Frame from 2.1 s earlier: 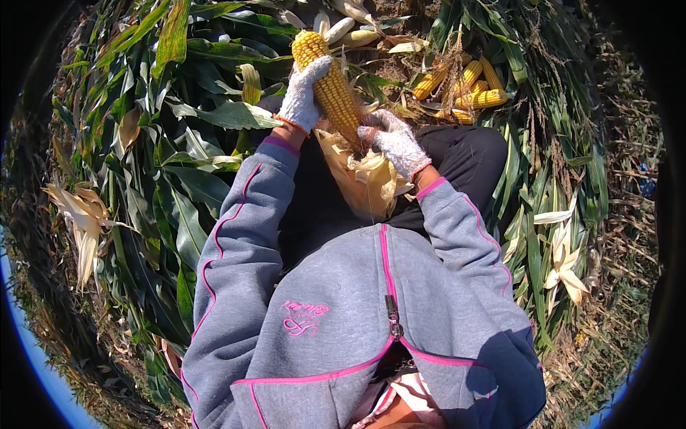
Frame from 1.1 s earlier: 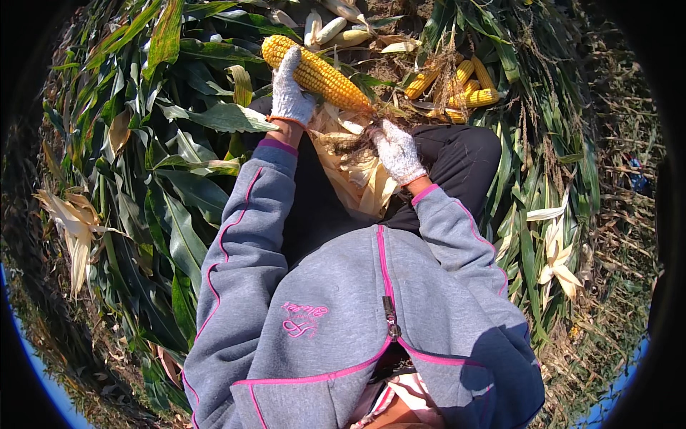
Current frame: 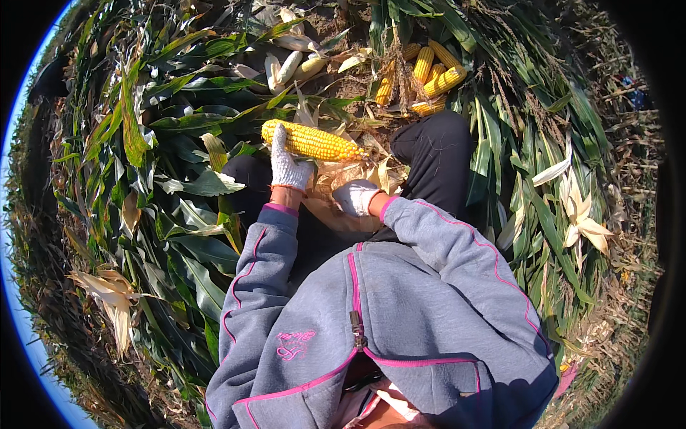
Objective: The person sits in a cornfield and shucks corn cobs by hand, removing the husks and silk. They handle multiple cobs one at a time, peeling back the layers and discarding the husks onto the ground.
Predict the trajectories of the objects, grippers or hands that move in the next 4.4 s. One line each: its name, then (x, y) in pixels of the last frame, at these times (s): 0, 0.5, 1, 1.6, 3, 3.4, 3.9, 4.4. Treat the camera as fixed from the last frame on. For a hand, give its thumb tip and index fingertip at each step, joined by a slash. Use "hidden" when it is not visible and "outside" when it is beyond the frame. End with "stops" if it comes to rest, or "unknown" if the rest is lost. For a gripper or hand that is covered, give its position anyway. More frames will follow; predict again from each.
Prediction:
yellow corn cob: (312, 142) (416, 36) (410, 44) (410, 44) (410, 44) (410, 44) (410, 44) hidden
large ear of yellow corn: hidden hidden hidden hidden (263, 110) (268, 111) (272, 113) (307, 81)
left hand: (279, 126)/(296, 123) (351, 43)/(367, 38) (334, 163)/(335, 154) (343, 174)/(341, 171) (272, 154)/(271, 151) (270, 106)/(269, 116) (269, 106)/(271, 113) (324, 98)/(326, 94)
right hand: (343, 209)/(344, 204) (341, 192)/(344, 188) (355, 152)/(351, 146) (384, 109)/(380, 104) (339, 126)/(329, 119) (341, 129)/(327, 120) (340, 125)/(330, 118) (337, 74)/(335, 66)

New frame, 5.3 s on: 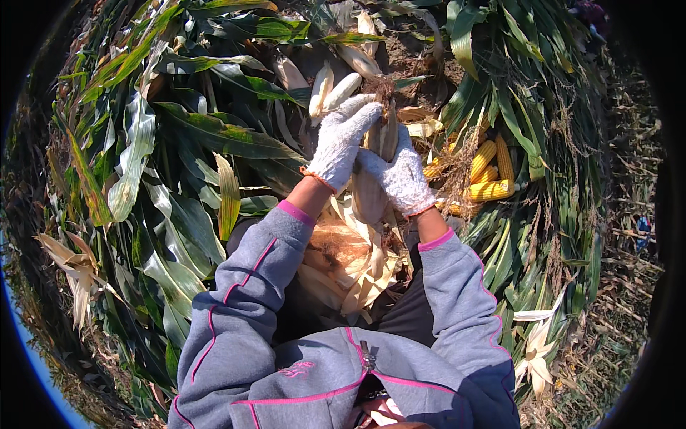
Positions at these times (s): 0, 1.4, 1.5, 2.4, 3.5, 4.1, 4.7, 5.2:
large ear of yellow corn: (375, 156) (377, 163) (377, 164) (381, 168) (429, 148) (387, 157) (383, 154) (374, 135)
left hand: (375, 111)/(372, 93) (376, 106)/(379, 104) (378, 108)/(380, 106) (390, 119)/(391, 116) (402, 208)/(400, 200) (403, 179)/(390, 140) (399, 178)/(383, 140) (397, 141)/(376, 113)
right hand: (358, 152)/(386, 122) (391, 124)/(395, 116) (389, 125)/(395, 116) (403, 121)/(396, 117) (478, 109)/(453, 107) (401, 111)/(393, 103) (421, 114)/(416, 106) (415, 119)/(406, 108)

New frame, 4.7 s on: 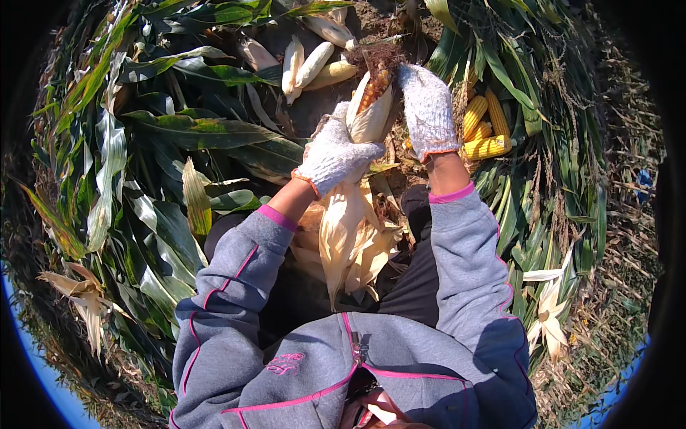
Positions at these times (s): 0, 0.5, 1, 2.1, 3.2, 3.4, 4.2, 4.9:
large ear of yellow corn: (362, 123) (348, 104) (296, 94) (350, 113) (290, 96) (258, 88) (336, 116) (238, 83)
left hand: (383, 148)/(361, 109) (374, 108)/(347, 81) (273, 63)/(275, 59) (365, 110)/(355, 82) (279, 73)/(269, 53) (234, 62)/(231, 52) (357, 96)/(338, 62) (165, 70)/(187, 61)
right hand: (398, 74)/(392, 67) (392, 81)/(381, 70) (364, 180)/(356, 169) (379, 95)/(366, 83) (405, 113)/(410, 110) (414, 123)/(421, 118) (371, 87)/(364, 84) (435, 85)/(430, 88)

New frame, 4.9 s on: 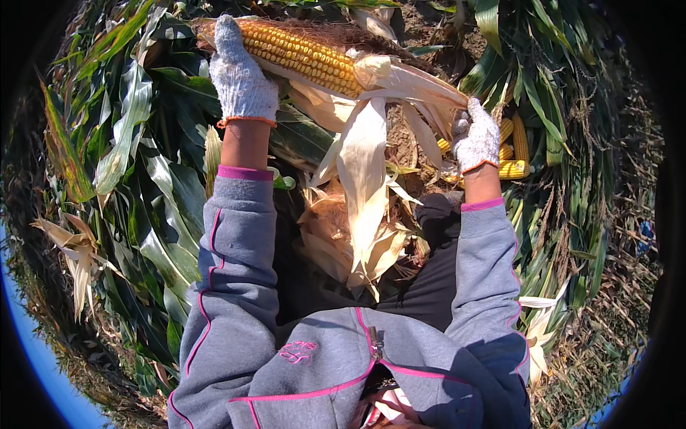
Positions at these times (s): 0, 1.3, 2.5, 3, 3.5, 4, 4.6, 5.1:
large ear of yellow corn: (292, 56) (390, 89) (404, 105) (366, 114) (386, 122) (393, 148) (398, 160) (258, 71)
bunch of pinkish dry corn husk: (391, 113) (352, 184) (341, 73) (375, 12) (421, 28) (445, 64) (469, 60) (556, 101)
left hand: (220, 24)/(241, 23) (368, 61)/(363, 47) (384, 82)/(403, 86) (369, 71)/(381, 68) (408, 118)/(410, 93) (416, 163)/(403, 118) (432, 164)/(420, 114) (225, 39)/(257, 24)
right hand: (475, 100)/(470, 103) (373, 97)/(391, 77) (380, 119)/(410, 80) (405, 113)/(398, 82) (412, 101)/(426, 75) (437, 94)/(437, 77) (466, 77)/(469, 69) (538, 96)/(547, 98)

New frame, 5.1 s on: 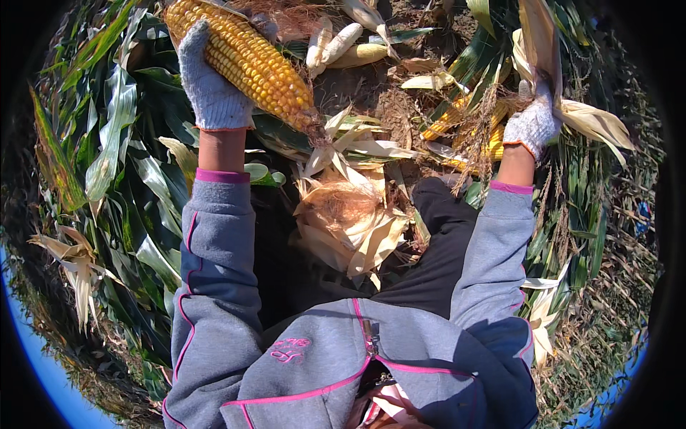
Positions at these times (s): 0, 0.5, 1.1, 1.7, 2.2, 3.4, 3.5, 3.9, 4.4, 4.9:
large ear of yellow corn: (242, 62) (354, 79) (392, 124) (399, 142) (404, 165) (383, 139) (332, 95) (330, 86) (386, 105) (487, 127)
bunch of pinkish dry corn husk: (552, 80) (401, 199) stops
few pale husk leaves: hidden (365, 18) (445, 80) (464, 72) (470, 68) (496, 67) (500, 57) (331, 228) (345, 182) (362, 191)
left hand: (205, 32)/(239, 15) (384, 90)/(362, 51) (412, 139)/(424, 93) (431, 140)/(426, 119) (424, 124)/(442, 131) (398, 107)/(414, 92) (319, 53)/(372, 49) (325, 42)/(347, 44) (393, 69)/(404, 78) (452, 84)/(482, 91)
right hand: (533, 76)/(542, 78) (391, 92)/(388, 65) (456, 54)/(440, 50) (478, 58)/(463, 52) (491, 57)/(481, 62) (474, 54)/(458, 59) (472, 55)/(453, 61) (329, 220)/(326, 214) (330, 190)/(329, 185) (339, 212)/(335, 206)

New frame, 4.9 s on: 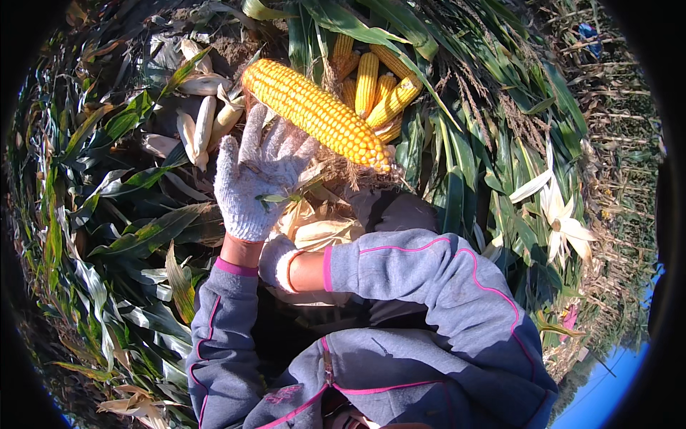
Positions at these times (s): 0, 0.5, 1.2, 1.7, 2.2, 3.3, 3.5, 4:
large ear of yellow corn: (316, 115) (370, 105) (294, 181) (306, 178) (330, 162) (357, 144) stops
few pale husk leaves: (269, 246) (282, 246) (237, 241) (257, 223) (251, 225) (200, 236) (234, 265) (234, 265)
ear of corn in white husk: (204, 124) (204, 124) (204, 124) (204, 124) (204, 124) (198, 144) (187, 181) (227, 197)
left hand: (219, 138)/(264, 102) (289, 158)/(289, 156) (244, 159)/(243, 152) (302, 164)/(299, 158) (316, 182)/(312, 173) (202, 140)/(203, 149) (180, 166)/(183, 171) (195, 181)/(213, 165)
right hand: (268, 274)/(265, 269) (266, 270)/(271, 264) (277, 268)/(281, 265) (280, 273)/(283, 270) (284, 274)/(286, 270) (271, 240)/(269, 225) (237, 196)/(230, 144) (193, 170)/(204, 137)

